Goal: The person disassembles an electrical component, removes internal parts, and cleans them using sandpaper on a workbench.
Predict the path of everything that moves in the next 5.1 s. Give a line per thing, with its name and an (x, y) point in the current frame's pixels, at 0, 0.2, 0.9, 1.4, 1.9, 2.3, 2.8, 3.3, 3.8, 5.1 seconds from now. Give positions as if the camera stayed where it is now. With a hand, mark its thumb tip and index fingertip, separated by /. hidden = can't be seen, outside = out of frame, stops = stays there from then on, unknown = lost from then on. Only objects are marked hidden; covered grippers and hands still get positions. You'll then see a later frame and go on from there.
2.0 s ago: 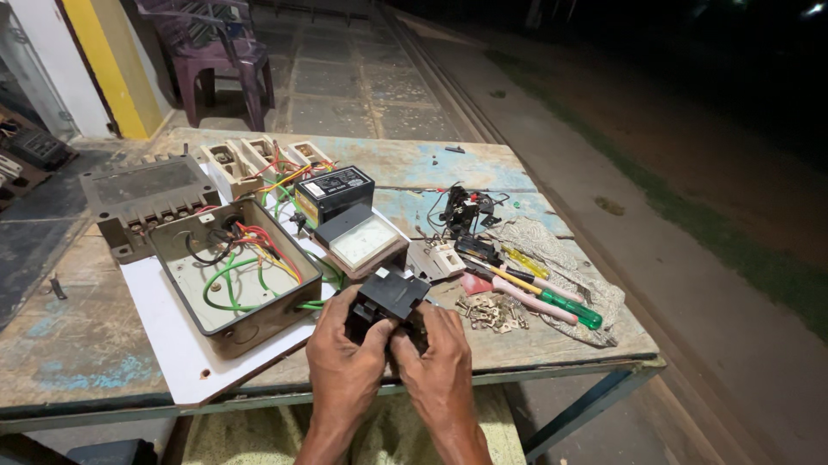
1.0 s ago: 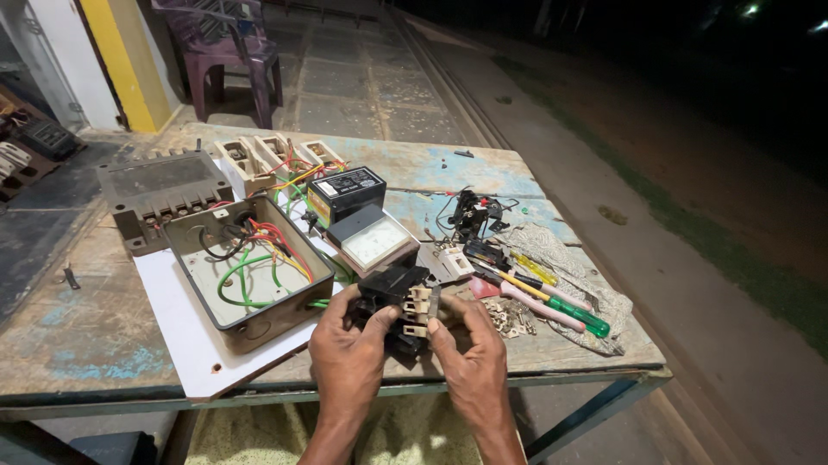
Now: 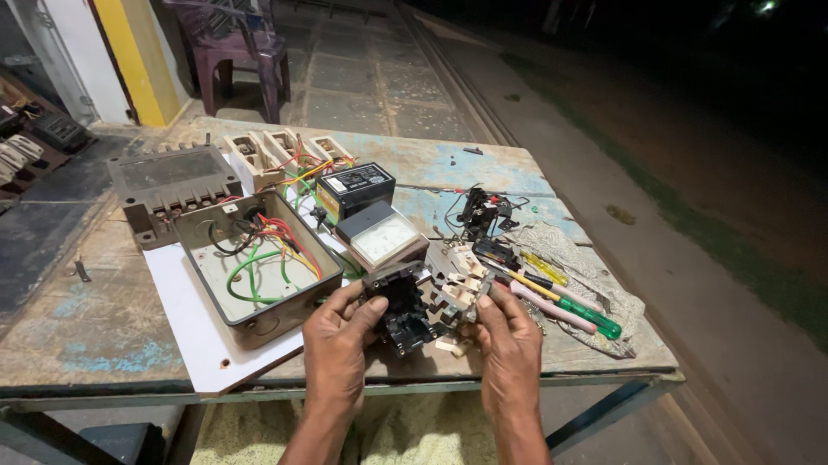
black plastic contactor housing: (401, 309) (401, 309) (404, 312) (416, 314) (445, 178) (450, 198) (439, 214) (433, 202) stops
grey notched plastic piece: (440, 304) (435, 301) (443, 308) (447, 308) (466, 293) (483, 280) (492, 273) hidden hidden hidden
bunch of cream plastic clips: (459, 292) (453, 287) (466, 290) (463, 290) (467, 284) (465, 283) (464, 280) (471, 277) (461, 288) (457, 293)
left hand: (381, 301)/(376, 280) (380, 302)/(375, 279) (382, 303)/(384, 285) (393, 301)/(396, 288) (441, 186)/(431, 152) (446, 192)/(446, 176) (439, 207)/(437, 192) (466, 272)/(466, 249) (460, 274)/(465, 282) (448, 288)/(454, 278)

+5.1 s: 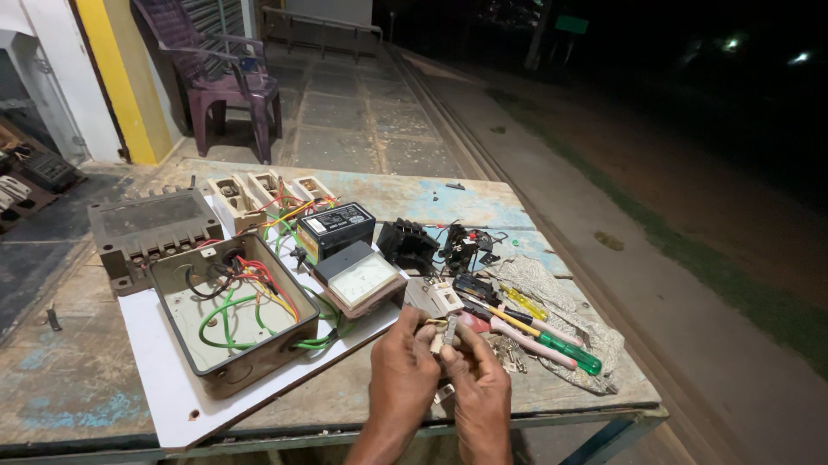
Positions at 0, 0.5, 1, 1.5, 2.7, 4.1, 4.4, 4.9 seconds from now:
grey contact bar with metal contacts: (448, 338) (465, 343) (469, 352) (462, 355) (398, 375) (404, 357) stops
bunch of cream plastic clips: (436, 336) (424, 337) (400, 354) hidden hidden hidden hidden hidden
cream slotted plastic clip: (444, 391) (444, 391) (444, 391) (444, 391) (417, 369) (425, 373) stops
left hand: (426, 333)/(431, 322) (413, 331)/(414, 319) (390, 357)/(397, 348) (425, 372)/(424, 327) (405, 402)/(389, 330) (414, 383)/(398, 315) stops
right hand: (447, 351)/(455, 325) (478, 346)/(466, 328) (481, 352)/(462, 339) (470, 358)/(458, 338) (432, 377)/(438, 364) (462, 324)/(487, 321) (471, 317)/(480, 316) (471, 318)/(478, 312)

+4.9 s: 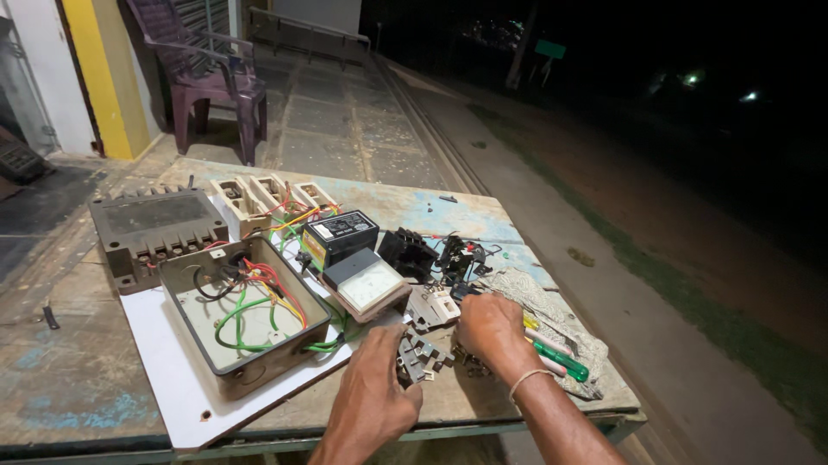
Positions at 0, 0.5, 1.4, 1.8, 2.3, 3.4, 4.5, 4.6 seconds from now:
grey contact bar with metal contacts: (410, 360) (410, 359) (408, 363) (408, 360) (405, 363) (411, 357) (416, 320) (432, 317)
red sandpaper piece: hidden hidden hidden hidden hidden (463, 315) (434, 433) (443, 436)
left hand: (418, 386)/(403, 323) (418, 385)/(402, 326) (413, 388)/(401, 329) (415, 385)/(397, 326) (411, 388)/(396, 329) (419, 386)/(407, 325) (443, 350)/(415, 297) (453, 345)/(424, 288)
right hand: (468, 325)/(473, 320) (468, 323)/(473, 318) (461, 326)/(465, 321) (469, 315)/(469, 315) (461, 336)/(479, 333) (490, 311)/(478, 317) (445, 353)/(441, 347) (453, 352)/(449, 337)

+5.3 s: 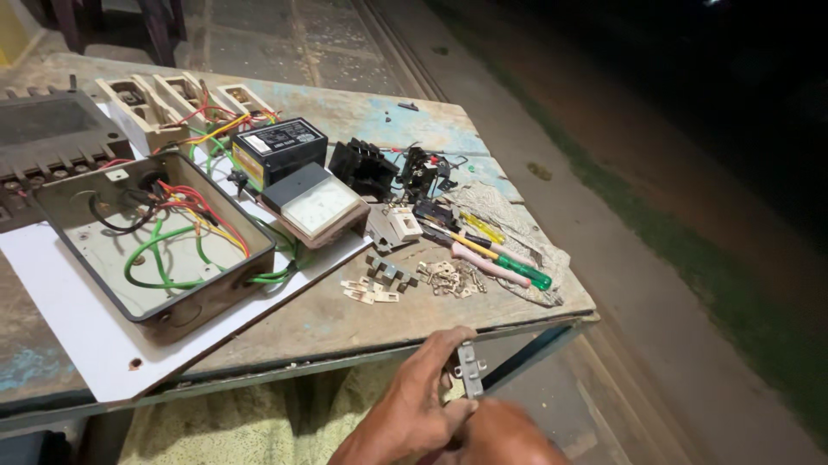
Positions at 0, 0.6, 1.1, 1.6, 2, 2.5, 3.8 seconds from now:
grey contact bar with metal contacts: (470, 369) (443, 363) (404, 344) (371, 338) (368, 335) (371, 337) (404, 342)
red sandpaper piece: (465, 410) (511, 419) (448, 351) (417, 353) (415, 365) (434, 347) (430, 331)
left hand: (465, 404)/(470, 334) (453, 403)/(445, 325) (413, 380)/(407, 305) (366, 339)/(370, 301) (363, 338)/(348, 310) (356, 331)/(370, 318) (387, 344)/(407, 326)
right hand: (461, 439)/(465, 433) (508, 405)/(504, 401) (467, 334)/(435, 333) (418, 353)/(418, 339) (408, 359)/(407, 353) (423, 341)/(426, 328) (429, 327)/(433, 303)

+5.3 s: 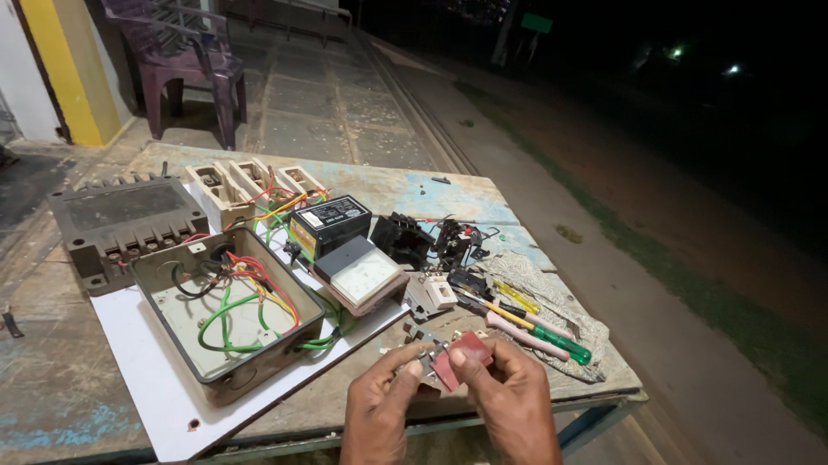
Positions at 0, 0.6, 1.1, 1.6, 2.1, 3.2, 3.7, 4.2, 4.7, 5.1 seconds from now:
red sandpaper piece: (461, 359) (463, 356) (479, 347) (462, 365) (448, 364) (438, 358) (443, 361) (438, 371) stops
right hand: (460, 353)/(457, 357) (464, 346)/(463, 353) (473, 346)/(473, 348) (462, 358)/(459, 366) (447, 358)/(443, 370) (437, 348)/(442, 375) (445, 364)/(448, 373) (439, 374)/(442, 386) (434, 366)/(435, 386) (441, 364)/(445, 380)

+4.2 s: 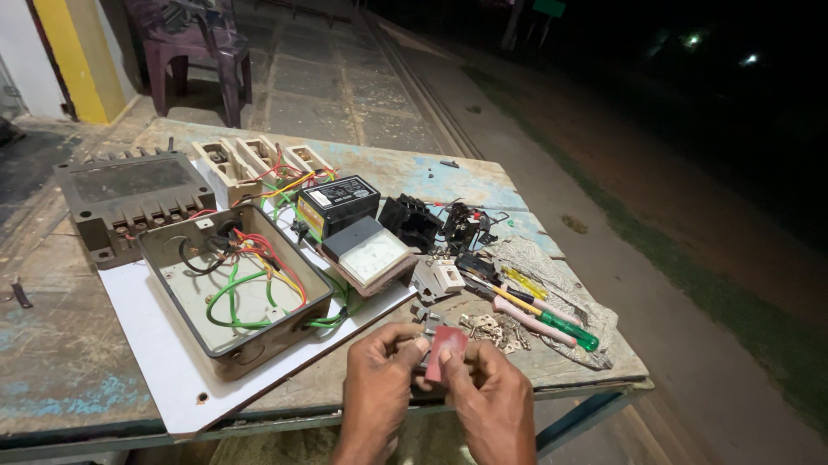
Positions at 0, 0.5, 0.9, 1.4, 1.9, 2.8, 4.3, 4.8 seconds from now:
red sandpaper piece: (445, 351) (442, 347) (444, 345) (447, 343) (447, 335) (449, 334) (450, 319) (453, 322)
right hand: (447, 354)/(449, 367) (441, 347)/(442, 367) (449, 345)/(451, 361) (450, 340)/(449, 361) (448, 331)/(454, 353) (451, 335)/(458, 340) (452, 324)/(456, 332) (458, 330)/(458, 337)

